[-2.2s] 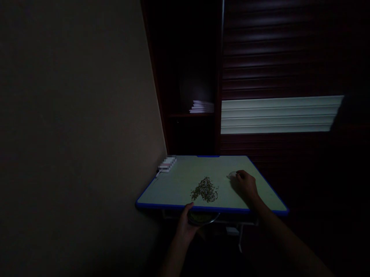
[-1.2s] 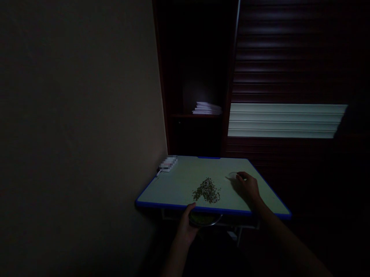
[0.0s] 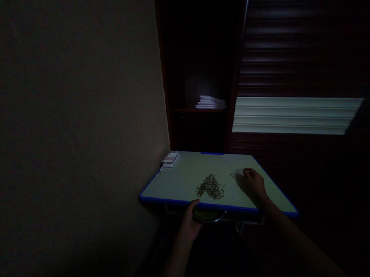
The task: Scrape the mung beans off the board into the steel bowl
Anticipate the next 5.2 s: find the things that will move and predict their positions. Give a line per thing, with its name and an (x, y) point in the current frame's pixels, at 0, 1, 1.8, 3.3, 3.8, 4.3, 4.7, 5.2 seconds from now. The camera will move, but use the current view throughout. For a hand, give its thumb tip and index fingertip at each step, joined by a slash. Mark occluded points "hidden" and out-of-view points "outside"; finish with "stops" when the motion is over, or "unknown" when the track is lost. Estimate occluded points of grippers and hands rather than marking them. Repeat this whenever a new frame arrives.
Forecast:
clear plastic spoon: (235, 174) (228, 176) (228, 181) (236, 194) (234, 194) (232, 196) (231, 195) (229, 197)
steel bowl: (210, 215) hidden hidden hidden hidden (218, 204) (218, 205) (218, 208)

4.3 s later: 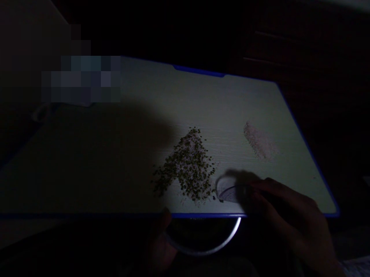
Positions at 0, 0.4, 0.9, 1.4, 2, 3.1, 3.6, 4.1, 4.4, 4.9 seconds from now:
clear plastic spoon: (233, 192) (230, 191) (227, 202) (226, 209) (234, 182) (231, 190) (230, 204) (228, 205) (233, 177) (227, 195)
left hand: (170, 211)/(169, 201) (168, 209)/(169, 197) (167, 209)/(162, 204) (168, 209)/(165, 198) (168, 210)/(161, 202) (166, 210)/(161, 204) (170, 209)/(165, 201) (167, 209)/(166, 200) (169, 209)/(164, 198) (168, 208)/(169, 199)
right hand: (256, 199)/(248, 189) (254, 200)/(246, 190) (250, 205)/(239, 197) (251, 215)/(241, 202) (256, 191)/(248, 182) (256, 196)/(248, 189) (252, 209)/(245, 198) (250, 211)/(243, 201) (256, 192)/(250, 179) (250, 203)/(242, 193)

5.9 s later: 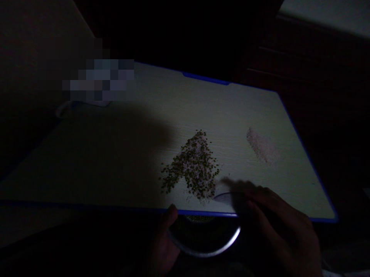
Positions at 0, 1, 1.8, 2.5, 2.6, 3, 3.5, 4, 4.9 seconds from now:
clear plastic spoon: (228, 197) (230, 180) (236, 201) (235, 208) (235, 208) (235, 203) (235, 201) (238, 198) (240, 193)
right hand: (250, 208)/(244, 198) (251, 188)/(242, 179) (259, 207)/(252, 199) (261, 214)/(252, 206) (261, 215)/(253, 207) (258, 211)/(251, 204) (261, 210)/(254, 200) (261, 207)/(255, 198) (264, 205)/(258, 196)

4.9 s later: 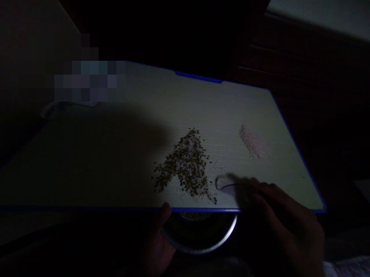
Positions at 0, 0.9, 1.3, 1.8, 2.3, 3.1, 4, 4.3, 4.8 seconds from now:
clear plastic spoon: (232, 189) (227, 193) (243, 178) (229, 172) (229, 160) (245, 140) (229, 189) (228, 190) (228, 200)
right hand: (255, 200)/(249, 190) (247, 210)/(242, 197) (259, 196)/(259, 185) (248, 190)/(243, 179) (242, 175)/(240, 166) (254, 150)/(251, 145) (249, 192)/(241, 184) (249, 192)/(241, 184) (248, 196)/(242, 190)

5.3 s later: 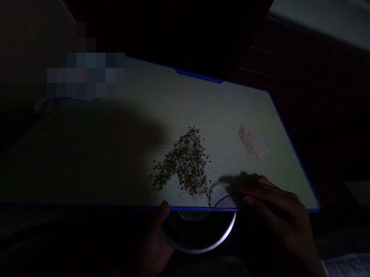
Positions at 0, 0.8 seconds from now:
clear plastic spoon: (225, 200) (224, 185)
right hand: (246, 200)/(240, 193) (247, 191)/(240, 184)

